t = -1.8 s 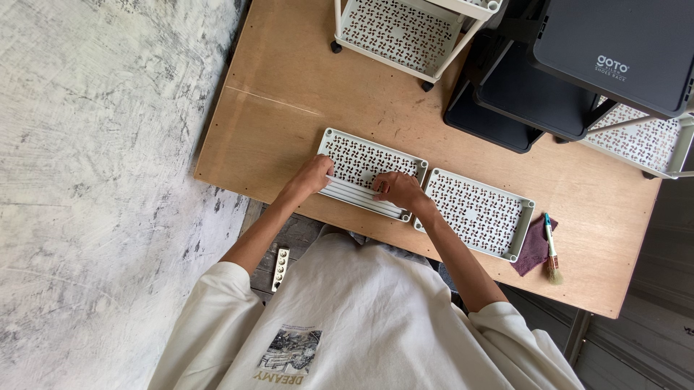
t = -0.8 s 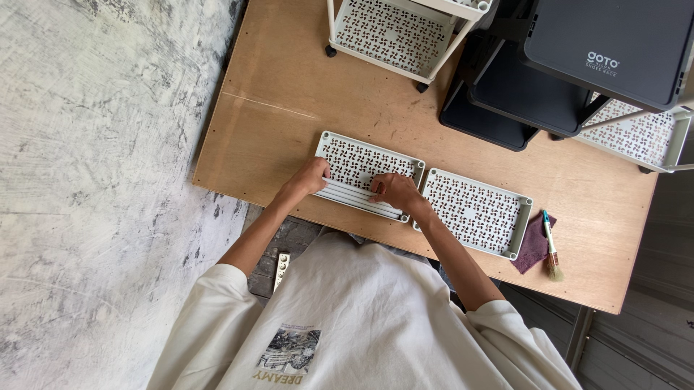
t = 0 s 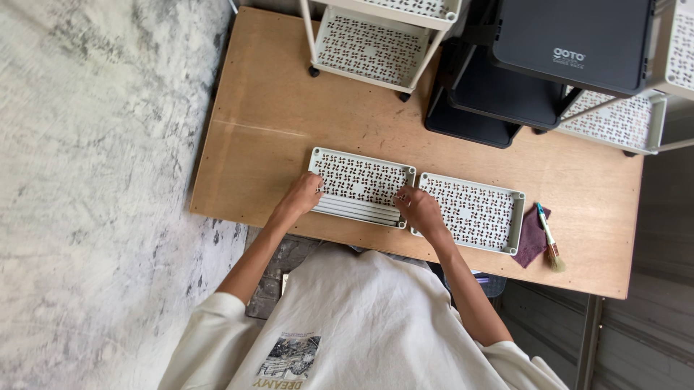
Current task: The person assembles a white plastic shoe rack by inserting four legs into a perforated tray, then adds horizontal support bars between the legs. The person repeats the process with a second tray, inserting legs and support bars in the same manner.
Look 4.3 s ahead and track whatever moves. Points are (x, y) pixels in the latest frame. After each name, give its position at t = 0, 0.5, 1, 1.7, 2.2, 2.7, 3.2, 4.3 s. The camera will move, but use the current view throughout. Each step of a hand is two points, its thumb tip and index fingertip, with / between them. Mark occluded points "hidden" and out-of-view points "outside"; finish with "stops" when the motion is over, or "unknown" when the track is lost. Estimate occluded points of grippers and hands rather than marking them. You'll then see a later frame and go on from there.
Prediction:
white perforated tray: (467, 213) (467, 213) (467, 213) (481, 210) (426, 188) (370, 185) (363, 189) (363, 189)
left hand: (322, 194)/(319, 187) (412, 208)/(412, 202) (432, 208)/(426, 206) (444, 203)/(437, 205) (376, 188)/(371, 191) (314, 179)/(309, 182) (308, 181)/(305, 183) (316, 180)/(309, 188)
right hand: (395, 199)/(397, 195) (499, 228)/(505, 223) (536, 238)/(546, 233) (563, 238)/(564, 233) (499, 209)/(501, 201) (425, 203)/(429, 200) (412, 204)/(417, 202) (406, 196)/(412, 205)

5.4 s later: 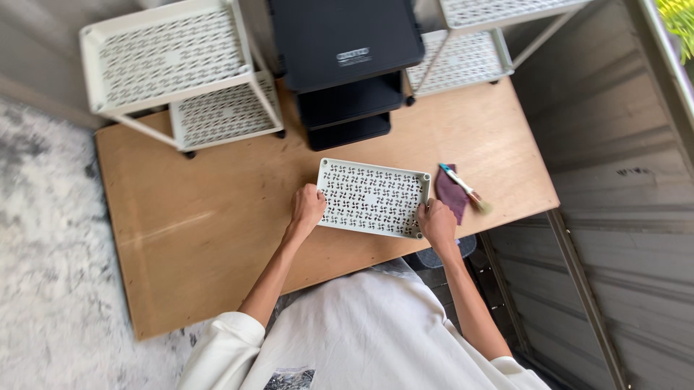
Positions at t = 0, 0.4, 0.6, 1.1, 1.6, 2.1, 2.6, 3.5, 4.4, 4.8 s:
white perforated tray: (372, 198) (468, 178) (506, 171) (524, 164) (533, 162) (516, 165) stops
purple cloth: (450, 195) (450, 195) (450, 195) (450, 195) (450, 195) (455, 195) (469, 184) (466, 194) stops
paintbrush with blue tip: (463, 186) (463, 186) (463, 186) (463, 186) (463, 186) (465, 177) (470, 173) (481, 193) stops
white perforated rack shelf tray: (504, 11) (504, 11) (504, 11) (504, 11) (504, 11) (504, 11) (504, 11) (504, 11) outside (541, 84)
white wheeled rack base with legs: (460, 60) (460, 60) (460, 60) (460, 60) (460, 60) (460, 60) (460, 60) (460, 60) (507, 72) (493, 158)
left hand: (320, 191)/(317, 197) (415, 152)/(409, 156) (457, 137)/(450, 140) (485, 126)/(478, 129) (496, 123)/(487, 123) (457, 187)/(448, 167) (474, 194)/(466, 171) (475, 47)/(437, 22) (510, 29)/(504, 31) (501, 126)/(492, 108)
right hand: (421, 204)/(427, 211) (515, 203)/(516, 213) (549, 203)/(546, 214) (556, 198)/(550, 207) (560, 191)/(561, 207) (498, 184)/(500, 174) (495, 186)/(499, 179) (571, 28)/(576, 22) (661, 10)/(627, 33) (669, 103)/(631, 118)

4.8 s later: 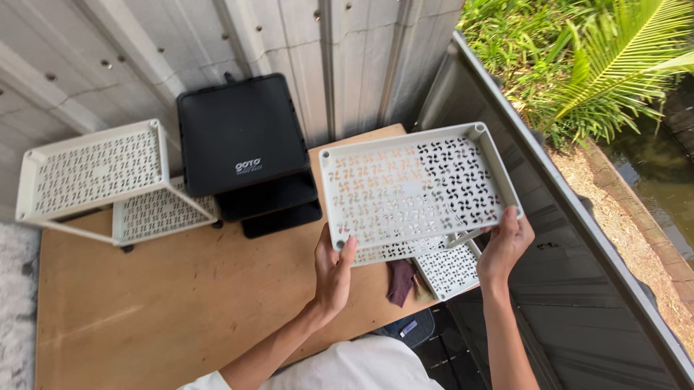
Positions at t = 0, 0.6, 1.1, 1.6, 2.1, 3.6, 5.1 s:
white perforated rack shelf tray: (418, 187) (266, 284) (217, 294) (175, 305) (153, 324) (135, 332) (194, 323)
white wheeled rack base with legs: (401, 249) (285, 290) (250, 296) (221, 299) (211, 314) (200, 317) (229, 318)
left hand: (353, 240)/(354, 219) (207, 345)/(210, 320) (165, 347)/(176, 330) (107, 324)/(93, 316) (122, 386)/(152, 361) outside/(178, 378) (181, 384)/(195, 365)
right hand: (513, 209)/(493, 220) (340, 293)/(343, 284) (283, 301)/(288, 292) (226, 379)/(231, 361) outside outside outside

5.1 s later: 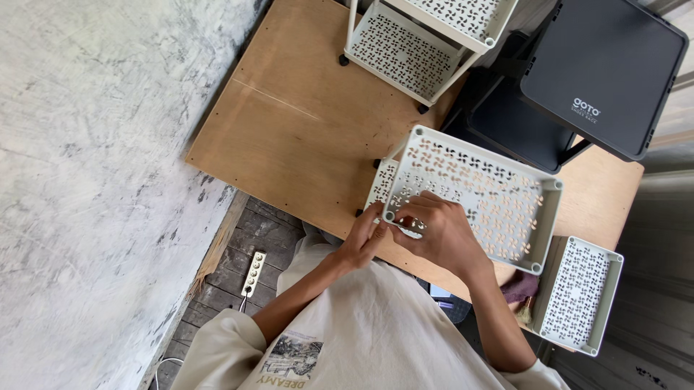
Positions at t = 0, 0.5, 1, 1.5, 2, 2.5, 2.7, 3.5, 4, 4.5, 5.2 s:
white perforated rack shelf tray: (473, 199) (468, 200) (412, 144) (399, 131) (403, 122) (400, 139) (381, 151) (393, 132) (405, 123) (392, 130) (392, 129)
white wheeled rack base with legs: (393, 190) (407, 201) (374, 180) (367, 174) (361, 180) (376, 166) (363, 178) (363, 159) (354, 163) (355, 162) (363, 161)
left hand: (385, 221)/(391, 213) (385, 241)/(392, 231) (386, 229)/(388, 226) (397, 218)/(398, 212) (398, 224)/(394, 209) (348, 223)/(358, 209) (299, 207)/(315, 187) (360, 218)/(365, 205) (362, 226)/(354, 217) (366, 211)/(360, 198) (300, 157)/(297, 148)
right hand: (397, 229)/(397, 221) (395, 249)/(403, 245) (394, 198)/(398, 194) (400, 231)/(392, 215) (406, 219)/(401, 206) (382, 235)/(378, 212) (429, 196)/(436, 179) (370, 226)/(368, 214) (379, 211)/(380, 201) (393, 204)/(389, 194) (380, 228)/(366, 215)

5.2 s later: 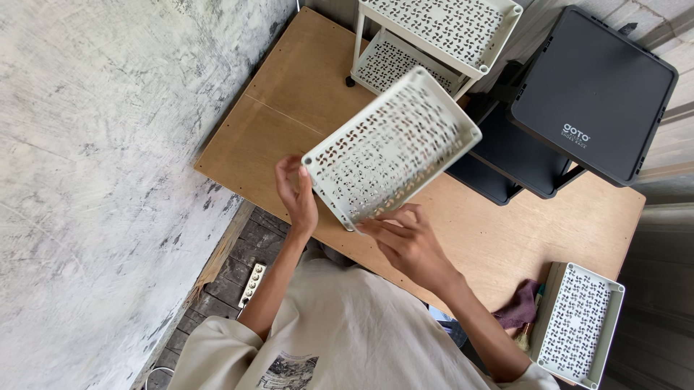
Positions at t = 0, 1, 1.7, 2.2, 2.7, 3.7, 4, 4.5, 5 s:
white perforated rack shelf tray: (390, 147) (395, 158) (383, 161) (532, 235) (469, 253) (467, 257) stops
white wheeled rack base with legs: (363, 177) (357, 185) (371, 180) (369, 176) (364, 158) (358, 187) (365, 221) (356, 207) (361, 196)
white plastic tube leg: hidden hidden hidden (437, 187) (406, 193) (394, 239) (406, 289) (407, 258) (409, 248)
left hand: (304, 170)/(302, 162) (359, 235)/(364, 224) (367, 228)/(363, 223) (309, 194)/(313, 198) (311, 148)/(288, 133) (309, 185)/(305, 170) (314, 211)/(313, 197) (304, 204)/(302, 197) (309, 190)/(308, 178)
right hand: (376, 241)/(363, 226) (367, 236)/(364, 226) (364, 250)/(365, 248) (452, 264)/(451, 270) (419, 272)/(415, 264) (417, 257)/(421, 251) (408, 252)/(406, 247) (401, 267)/(399, 251) (397, 249)/(396, 241)

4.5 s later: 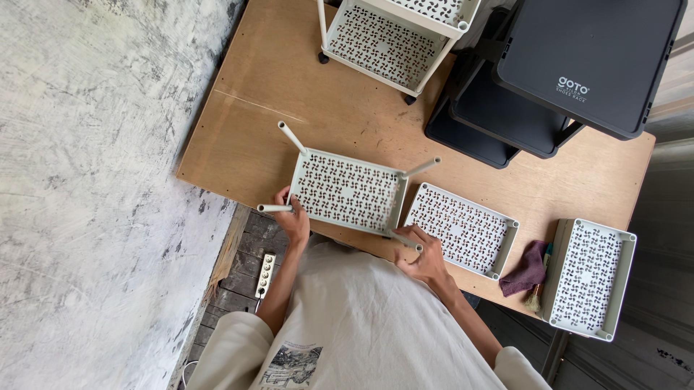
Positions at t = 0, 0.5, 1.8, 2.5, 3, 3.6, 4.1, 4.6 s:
white wheeled rack base with legs: (347, 193) (350, 181) (353, 181) (353, 182) (353, 181) (351, 179) (347, 179) (339, 183)
white plastic tube leg: (404, 241) (406, 230) (407, 228) (408, 230) (405, 231) (402, 230) (387, 210) (333, 179)
left hand: (294, 196)/(291, 189) (297, 181)/(294, 168) (397, 230)/(393, 221) (395, 230)/(395, 220) (395, 231)/(393, 221) (396, 231)/(393, 217) (391, 225)/(389, 208) (356, 222)/(350, 217)
right hand: (399, 251)/(395, 234) (393, 232)/(392, 224) (409, 233)/(412, 230) (402, 239)/(405, 225) (401, 239)/(403, 224) (397, 242)/(390, 218) (384, 225)/(382, 212) (348, 199)/(346, 183)

